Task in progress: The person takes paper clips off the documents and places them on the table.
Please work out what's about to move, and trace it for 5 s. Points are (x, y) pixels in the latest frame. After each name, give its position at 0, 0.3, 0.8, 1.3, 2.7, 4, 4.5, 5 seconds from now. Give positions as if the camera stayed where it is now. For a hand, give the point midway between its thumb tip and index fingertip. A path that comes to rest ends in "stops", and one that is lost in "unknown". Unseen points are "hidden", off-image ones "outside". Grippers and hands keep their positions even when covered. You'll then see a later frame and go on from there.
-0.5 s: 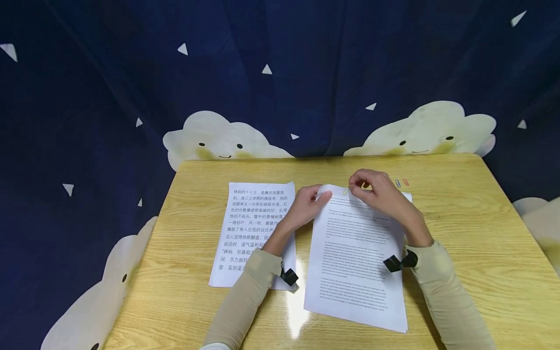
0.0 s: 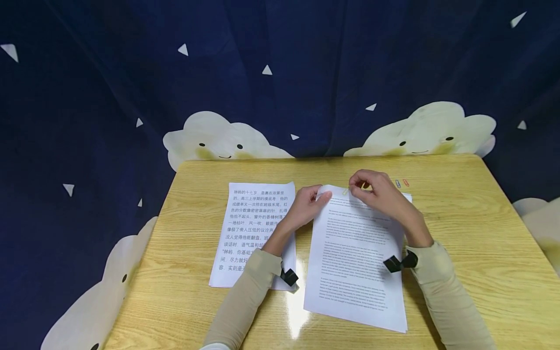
white document with small dense text: (359, 255) (359, 255) (358, 254) (358, 254) (355, 252) (348, 236) (345, 235) (343, 233)
small paper clip: (351, 190) (351, 190) (352, 189) (351, 189) (354, 187) (364, 181) (374, 179) (398, 180)
left hand: (334, 196) (335, 196) (335, 195) (334, 195) (331, 194) (318, 188) (315, 187) (307, 189)
right hand: (353, 188) (353, 189) (353, 188) (353, 188) (355, 186) (369, 179) (379, 177) (400, 175)

